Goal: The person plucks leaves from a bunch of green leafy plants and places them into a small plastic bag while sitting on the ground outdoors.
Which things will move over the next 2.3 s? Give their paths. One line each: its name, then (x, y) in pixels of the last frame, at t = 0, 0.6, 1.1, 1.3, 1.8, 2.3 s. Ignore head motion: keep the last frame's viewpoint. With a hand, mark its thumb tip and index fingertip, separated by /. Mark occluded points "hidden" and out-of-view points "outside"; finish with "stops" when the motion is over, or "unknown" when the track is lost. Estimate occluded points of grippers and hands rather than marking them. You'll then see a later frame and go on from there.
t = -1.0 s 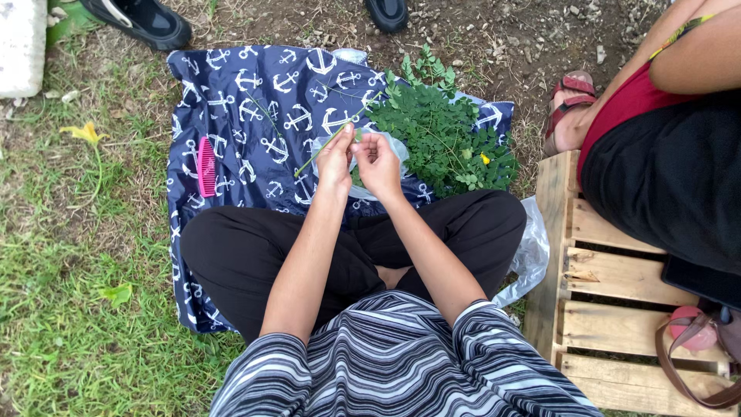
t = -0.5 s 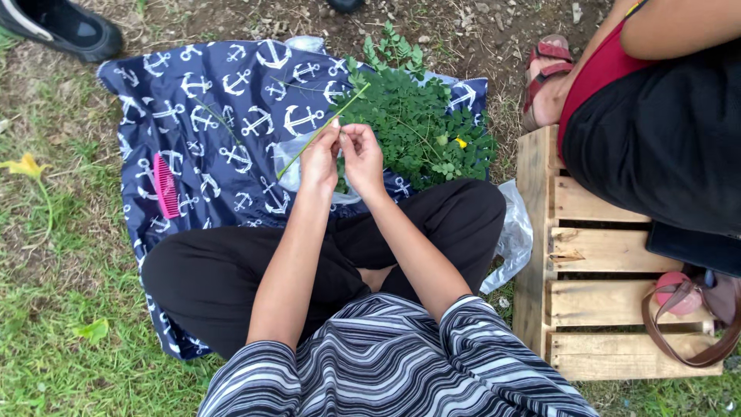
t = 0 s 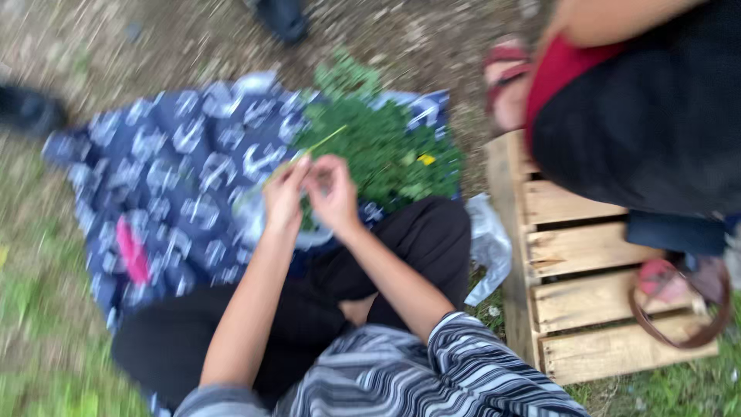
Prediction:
thin bare green stem: (299, 156) (288, 181) (218, 137) (219, 143) stops
leafy green branch: (376, 148) (376, 148) (376, 148) (376, 148) (358, 137) (363, 132)
left hand: (303, 166)/(304, 162) (295, 175)/(299, 173) (242, 139)/(235, 137) (250, 147)/(225, 149) (266, 183)/(254, 177) (366, 197)/(355, 184)
right hand: (306, 179)/(318, 166) (314, 190)/(318, 187) (347, 166)/(347, 162) (369, 163)/(374, 152) (380, 152)/(386, 151) (390, 168)/(398, 155)

